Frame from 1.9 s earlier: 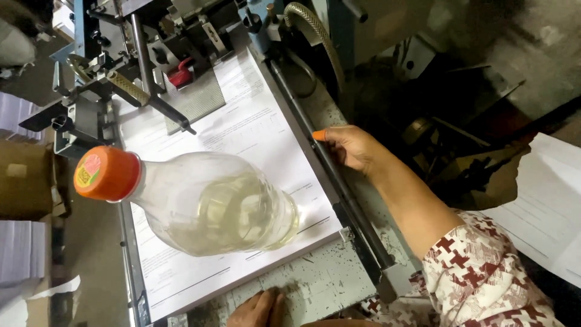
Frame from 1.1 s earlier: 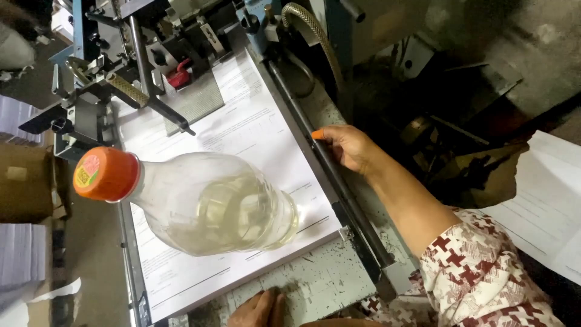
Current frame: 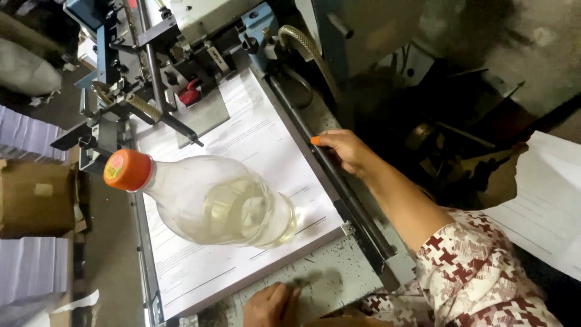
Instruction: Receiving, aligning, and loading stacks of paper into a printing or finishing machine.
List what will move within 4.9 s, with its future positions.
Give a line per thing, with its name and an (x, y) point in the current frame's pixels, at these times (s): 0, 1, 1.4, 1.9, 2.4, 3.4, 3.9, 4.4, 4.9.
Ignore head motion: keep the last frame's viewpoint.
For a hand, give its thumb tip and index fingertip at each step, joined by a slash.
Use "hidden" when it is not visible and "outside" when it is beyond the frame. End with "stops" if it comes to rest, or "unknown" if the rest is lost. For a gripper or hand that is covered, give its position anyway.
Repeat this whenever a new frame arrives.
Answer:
left hand: (299, 290)/(295, 291) (294, 294)/(285, 305) (290, 299)/(285, 299) (290, 297)/(280, 309) (290, 297)/(282, 308) (290, 295)/(280, 309) (290, 295)/(280, 307) (290, 296)/(282, 307) (290, 296)/(287, 297)
right hand: (313, 140)/(317, 144) (316, 142)/(312, 144) (318, 140)/(316, 146) (316, 144)/(315, 144) (317, 146)/(317, 144) (319, 138)/(315, 146) (322, 141)/(317, 148) (341, 174)/(335, 184) (345, 175)/(338, 186)

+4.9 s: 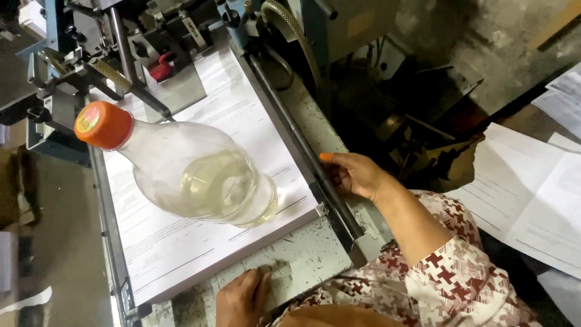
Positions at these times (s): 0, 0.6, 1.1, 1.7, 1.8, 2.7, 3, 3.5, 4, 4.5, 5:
right hand: (323, 156)/(317, 166) (323, 157)/(315, 166) (328, 166)/(322, 176) (329, 170)/(321, 170) (328, 170)/(319, 168) (327, 171)/(318, 169) (325, 172)/(319, 167) (324, 171)/(317, 170) (326, 169)/(322, 168) (322, 176)/(324, 178) (322, 176)/(324, 179)

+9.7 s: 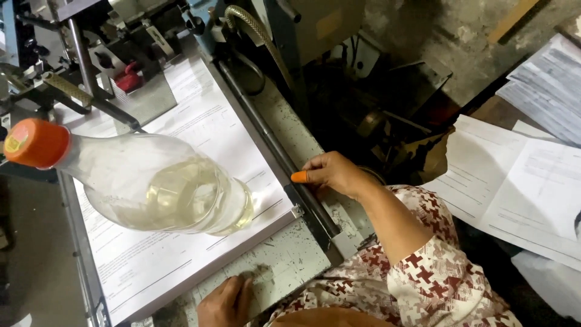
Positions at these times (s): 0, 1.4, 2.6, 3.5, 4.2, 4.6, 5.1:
right hand: (296, 178)/(301, 183) (291, 171)/(302, 181) (298, 164)/(295, 186) (294, 177)/(298, 171) (293, 177)/(315, 190) stops

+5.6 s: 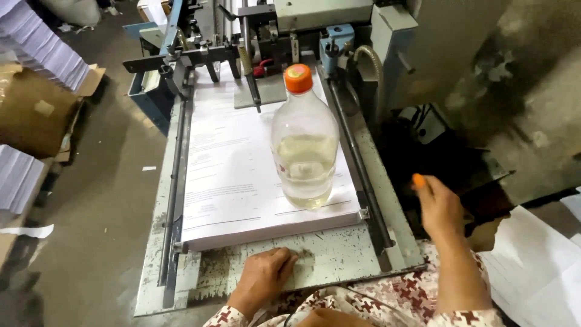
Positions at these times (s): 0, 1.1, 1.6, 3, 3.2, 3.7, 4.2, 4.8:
right hand: (419, 180)/(413, 186) (440, 304)/(449, 269) (440, 276)/(452, 264) (438, 224)/(448, 232) (442, 227)/(446, 229) (442, 229)/(447, 232) (442, 230)/(445, 237) (430, 232)/(440, 235)

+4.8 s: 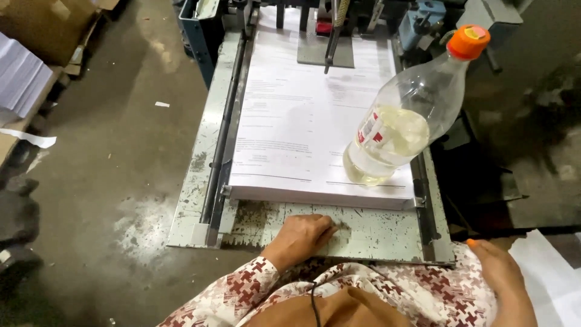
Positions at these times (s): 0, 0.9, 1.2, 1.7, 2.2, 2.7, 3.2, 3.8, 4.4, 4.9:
left hand: (336, 229)/(328, 231) (331, 196)/(334, 174) (333, 192)/(330, 162) (336, 193)/(340, 164) stops

